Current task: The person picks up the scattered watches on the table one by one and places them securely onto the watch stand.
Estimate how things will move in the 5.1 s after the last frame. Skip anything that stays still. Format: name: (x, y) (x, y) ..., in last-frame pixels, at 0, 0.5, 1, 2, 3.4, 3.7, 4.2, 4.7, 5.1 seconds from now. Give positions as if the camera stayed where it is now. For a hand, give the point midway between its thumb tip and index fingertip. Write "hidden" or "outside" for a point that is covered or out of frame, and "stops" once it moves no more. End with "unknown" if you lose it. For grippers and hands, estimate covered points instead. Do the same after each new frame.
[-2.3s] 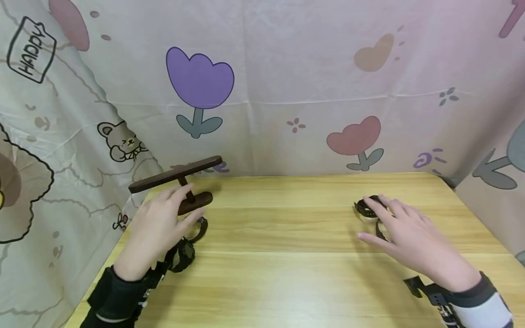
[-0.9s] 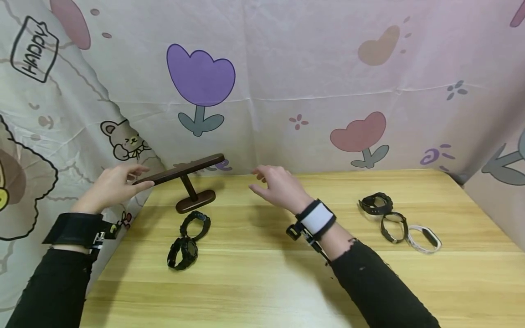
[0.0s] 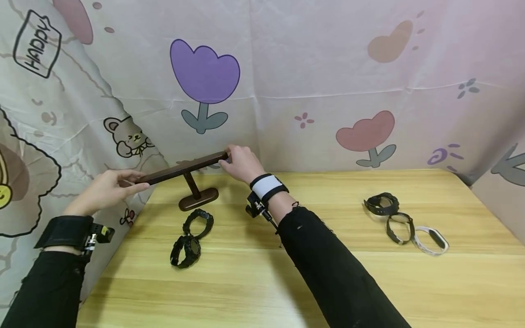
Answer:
dark wooden T-shaped watch stand: (186, 170) (187, 171) (197, 170) (240, 174) (277, 187) (279, 189) (281, 195) (285, 200) (295, 205)
left hand: (147, 180) (148, 179) (159, 179) (203, 180) (240, 203) (242, 212) (252, 227) (271, 242) (290, 249)
right hand: (224, 156) (227, 155) (238, 156) (287, 161) (328, 169) (325, 170) (317, 169) (307, 175) (305, 181)

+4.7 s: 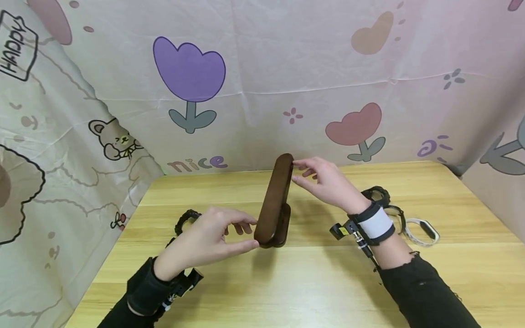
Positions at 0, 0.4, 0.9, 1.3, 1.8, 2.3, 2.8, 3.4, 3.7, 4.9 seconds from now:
dark wooden T-shaped watch stand: (276, 198) (285, 202) (296, 201) stops
left hand: (261, 240) (281, 247) (306, 249) (278, 206) (267, 172) (266, 172) (259, 178) (251, 195) (250, 200) (251, 199)
right hand: (298, 172) (295, 178) (306, 187) (325, 193) (334, 227) (333, 232) (342, 221) (348, 207) (349, 201) (348, 195)

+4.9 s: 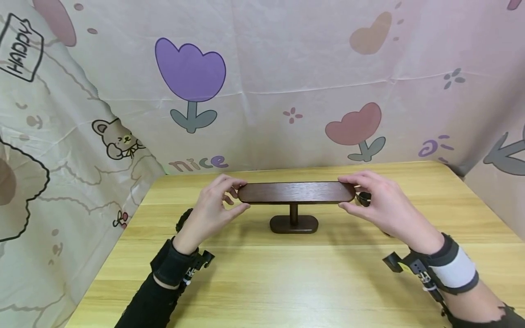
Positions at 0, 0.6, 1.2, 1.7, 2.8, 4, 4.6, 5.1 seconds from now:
chunky black digital watch: (367, 198) (367, 198) (367, 198) (367, 198) (372, 193) (385, 178) (387, 176) (361, 184)
left hand: (250, 198) (248, 196) (264, 216) (303, 258) (310, 266) (303, 252) (290, 223) (291, 203)
right hand: (347, 194) (352, 190) (388, 177) (390, 188) (376, 196) (388, 178) (385, 174) (360, 177)

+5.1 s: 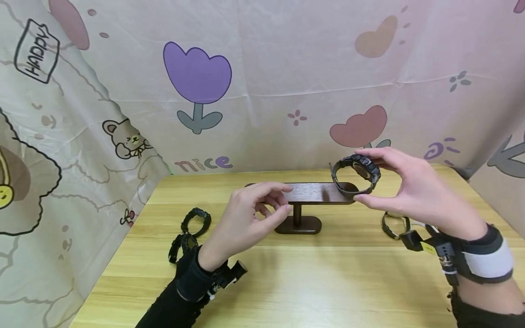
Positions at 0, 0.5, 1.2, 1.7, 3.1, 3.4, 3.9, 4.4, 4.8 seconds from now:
chunky black digital watch: (356, 174) (330, 181) (312, 195) (310, 199) (307, 209) (310, 209) (325, 200) (350, 192) (361, 192)
left hand: (294, 203) (301, 189) (302, 194) (302, 194) (303, 197) (306, 199) (298, 193) (284, 193) (274, 194)
right hand: (363, 178) (337, 185) (316, 199) (310, 203) (304, 214) (306, 215) (322, 205) (348, 197) (360, 198)

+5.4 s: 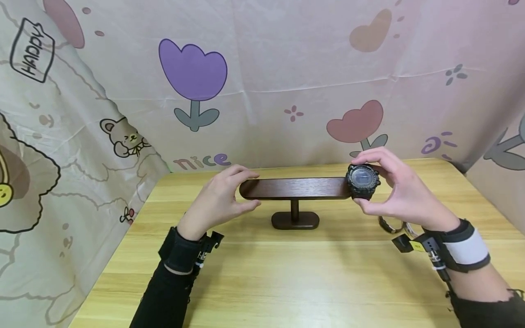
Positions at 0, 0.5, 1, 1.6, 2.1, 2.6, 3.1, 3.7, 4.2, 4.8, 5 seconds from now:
chunky black digital watch: (363, 179) (371, 180) (369, 180) (359, 183) (350, 184) (342, 186) (341, 185) (339, 188) (327, 188) (315, 188) (312, 188)
right hand: (362, 186) (371, 186) (369, 186) (361, 189) (352, 191) (344, 192) (342, 191) (340, 192) (328, 193) (316, 193) (313, 193)

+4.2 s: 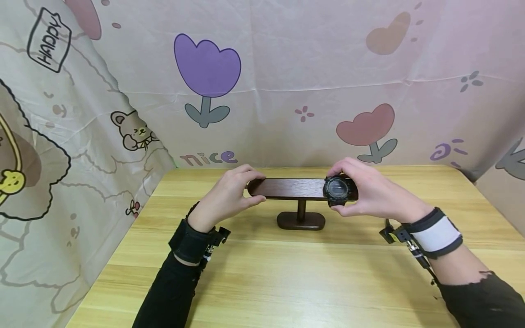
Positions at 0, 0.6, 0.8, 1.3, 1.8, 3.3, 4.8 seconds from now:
chunky black digital watch: (337, 190) (325, 189) (321, 189) (314, 189) stops
left hand: (269, 191) (269, 190) (269, 190) (269, 190) (269, 190) (271, 190) (311, 216)
right hand: (338, 195) (326, 195) (322, 195) (315, 194) (315, 194) (322, 192) (369, 191)

